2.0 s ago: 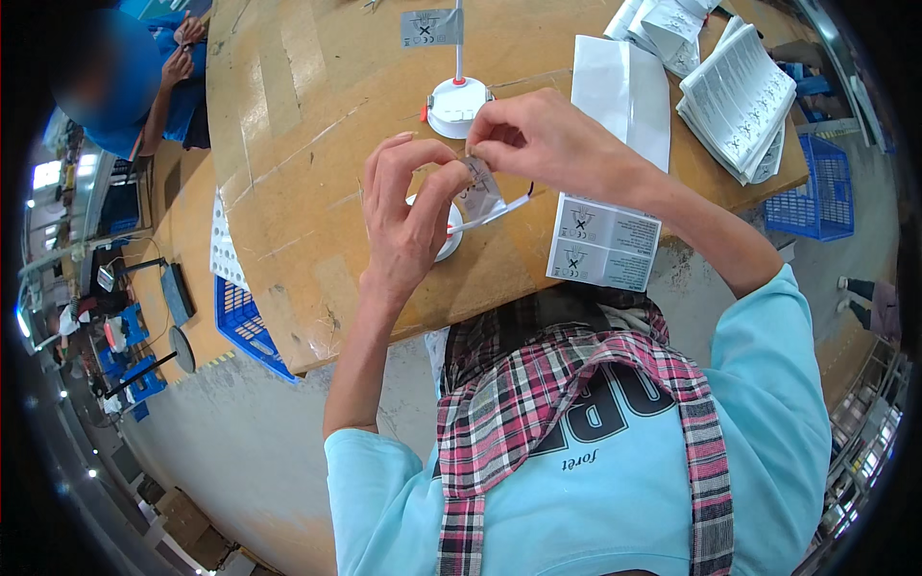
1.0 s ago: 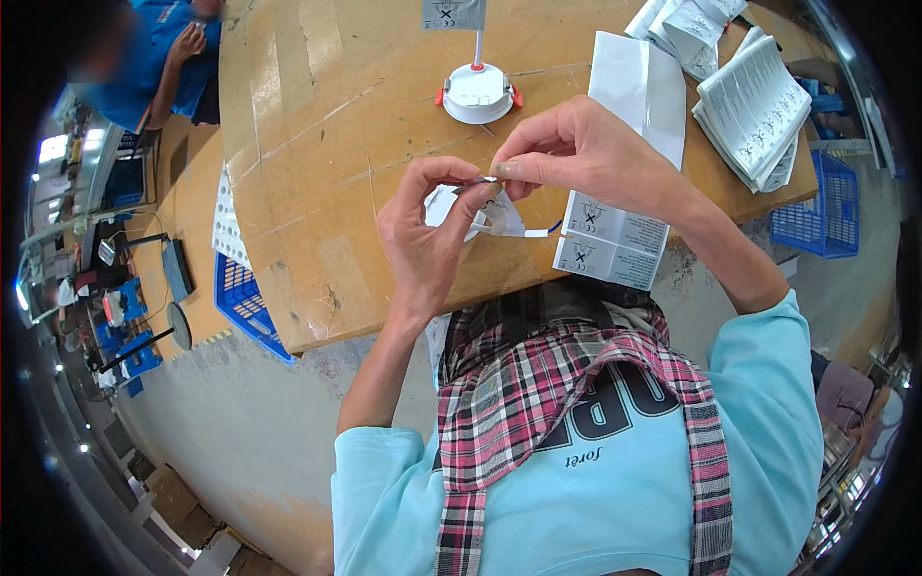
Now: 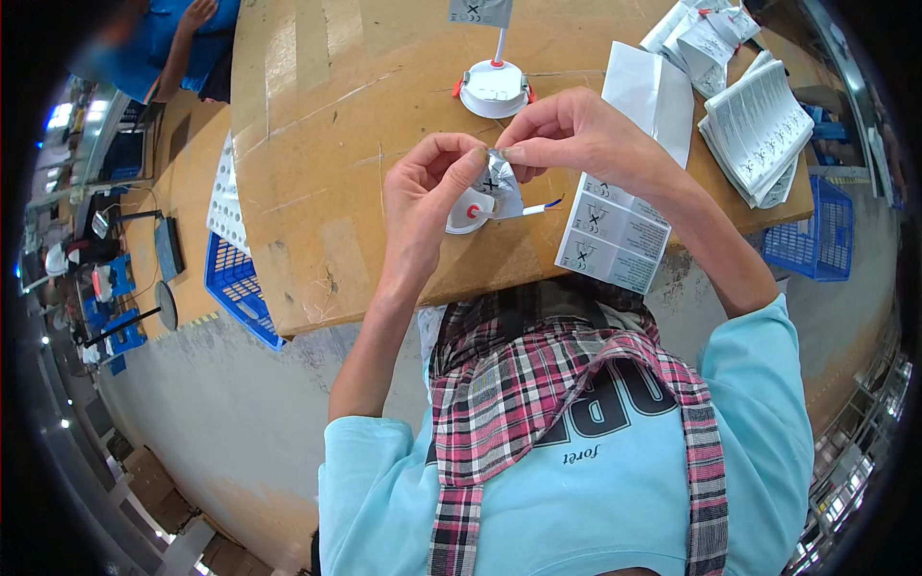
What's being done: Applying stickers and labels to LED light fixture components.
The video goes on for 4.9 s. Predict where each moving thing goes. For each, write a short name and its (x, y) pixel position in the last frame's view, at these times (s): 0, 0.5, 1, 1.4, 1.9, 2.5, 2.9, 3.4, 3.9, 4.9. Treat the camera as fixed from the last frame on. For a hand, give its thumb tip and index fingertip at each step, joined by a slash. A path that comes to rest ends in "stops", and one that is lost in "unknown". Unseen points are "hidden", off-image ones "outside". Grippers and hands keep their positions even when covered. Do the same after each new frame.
silver warning label sticker: (498, 186) (497, 186) (499, 186) (500, 187) (502, 190) (501, 195) (503, 198) (506, 195) (517, 192) (522, 187)
left hand: (480, 156)/(479, 152) (480, 156)/(481, 156) (489, 157)/(486, 155) (491, 159)/(488, 157) (495, 162)/(484, 151) (485, 169)/(478, 156) (490, 173)/(479, 159) (491, 177)/(484, 173) (501, 179)/(500, 156) (501, 187)/(504, 176)
right hand: (512, 156)/(501, 160) (510, 152)/(499, 159) (512, 152)/(506, 161) (513, 155)/(507, 159) (516, 156)/(510, 162) (525, 171)/(518, 171) (522, 169)/(515, 169) (512, 167)/(508, 179) (523, 168)/(516, 177) (514, 143)/(521, 172)

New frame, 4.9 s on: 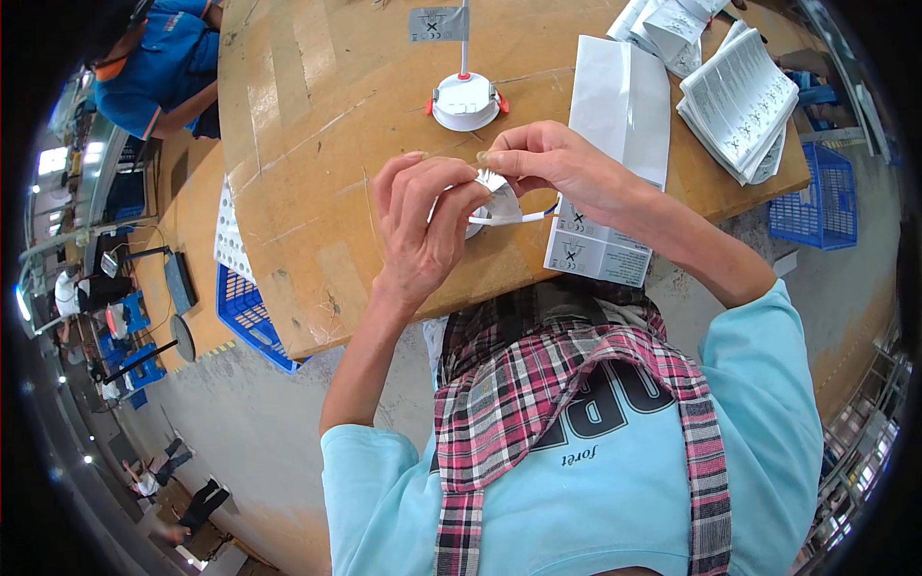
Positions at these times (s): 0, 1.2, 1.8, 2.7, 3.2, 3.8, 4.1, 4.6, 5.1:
white round LED downlight with red clips and cable: (461, 210) (461, 210) (461, 210) (461, 210) (460, 203) (449, 194) (463, 207) (472, 205) (460, 219)
silver warning label sticker: (498, 197) (514, 205) (517, 196) (508, 193) (496, 179) (511, 173) (518, 180) (527, 179) (504, 168)
left hand: (479, 199)/(478, 189) (480, 201)/(490, 178) (488, 210)/(497, 195) (481, 206)/(492, 194) (477, 216)/(492, 205) (513, 255)/(525, 227) (539, 323)/(534, 238) (487, 219)/(482, 186) (474, 218)/(456, 197)
right hand: (484, 156)/(496, 183) (494, 176)/(497, 187) (503, 153)/(515, 174) (495, 161)/(501, 167) (488, 150)/(500, 165) (496, 123)/(514, 139) (503, 128)/(500, 130) (498, 124)/(480, 128) (560, 111)/(534, 90)

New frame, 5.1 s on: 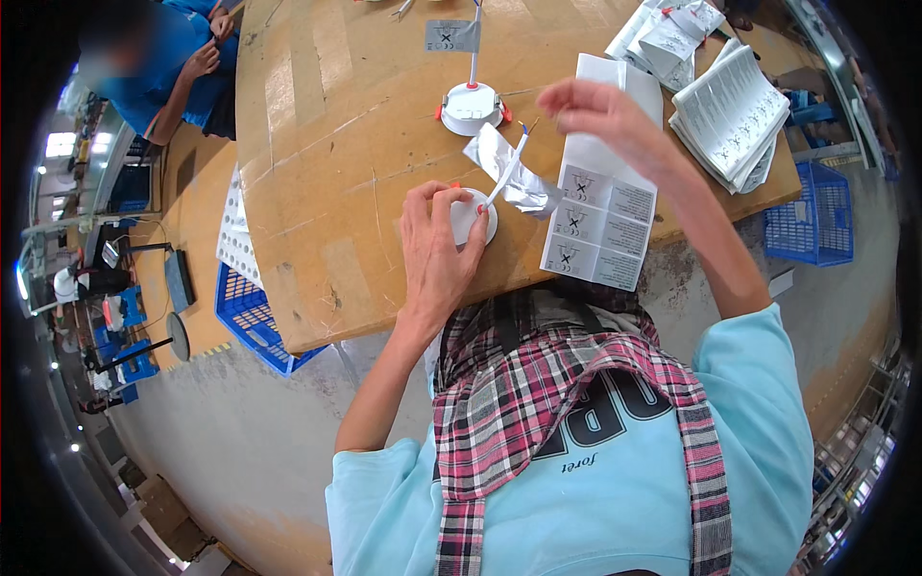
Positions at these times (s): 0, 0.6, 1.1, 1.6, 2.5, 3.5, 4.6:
white round LED downlight with red clips and cable: (467, 217) (467, 220) (457, 217) (456, 243) (473, 252) (475, 233) (475, 233)
silver warning label sticker: (510, 171) (509, 177) (492, 157) (471, 172) (482, 162) (485, 202) (509, 212)
left hand: (480, 217)/(464, 196) (478, 146)/(480, 141) (445, 153)/(448, 143) (452, 188)/(442, 163) (484, 219)/(476, 216) (467, 215)/(458, 187) (435, 266)/(446, 167)
right hand: (563, 119)/(540, 100) (526, 177)/(513, 159) (537, 124)/(514, 133) (472, 168)/(488, 154) (497, 153)/(507, 141) (501, 221)/(496, 191) (515, 230)/(515, 203)

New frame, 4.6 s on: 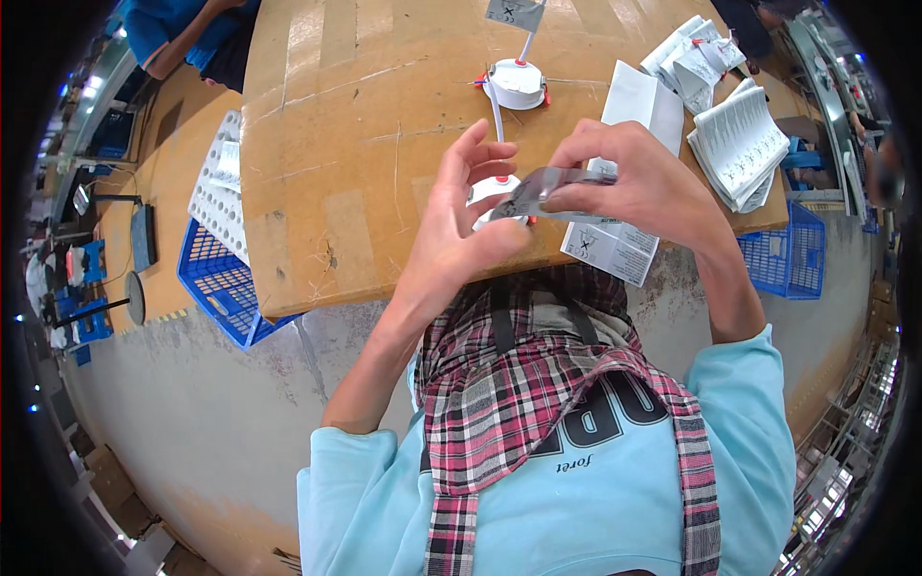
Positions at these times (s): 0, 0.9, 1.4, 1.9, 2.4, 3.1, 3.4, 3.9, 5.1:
silver warning label sticker: (547, 187) (511, 141) (502, 124) (505, 123) (503, 121) (504, 123) (503, 121) (509, 126) (519, 122)
left hand: (501, 216)/(491, 129) (476, 132)/(477, 137) (467, 118)/(467, 121) (459, 112)/(473, 118) (476, 115)/(474, 115) (474, 117)/(470, 119) (475, 115)/(471, 115) (488, 119)/(485, 111) (511, 138)/(514, 141)
right hand: (560, 203)/(556, 179) (540, 128)/(531, 121) (527, 114)/(523, 99) (533, 114)/(528, 96) (533, 113)/(529, 91) (531, 115)/(528, 91) (531, 113)/(530, 88) (536, 104)/(535, 86) (532, 128)/(537, 116)

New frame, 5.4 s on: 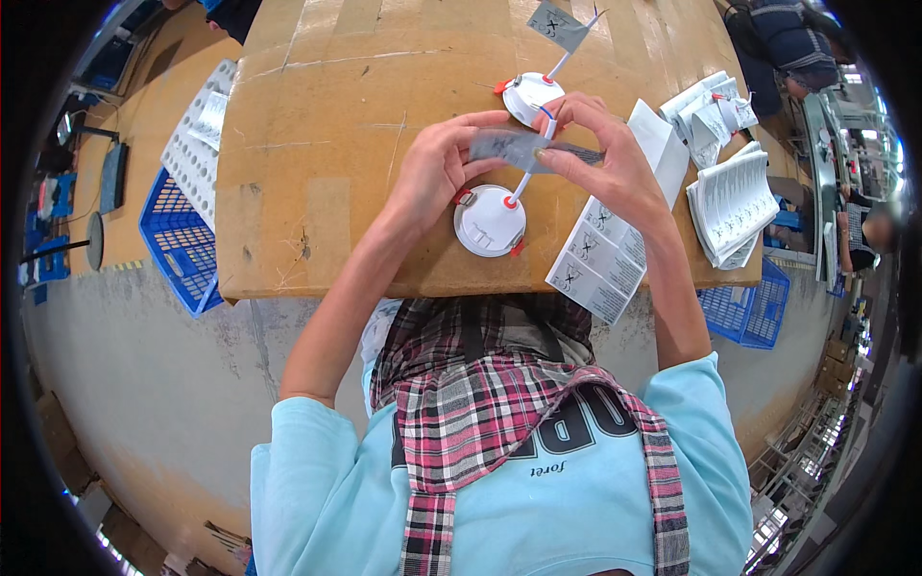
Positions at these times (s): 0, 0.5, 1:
left hand: (487, 126)/(509, 126) (549, 136)/(594, 150) (525, 128)/(550, 122)
right hand: (544, 158)/(550, 138) (547, 177)/(544, 150) (544, 165)/(555, 143)

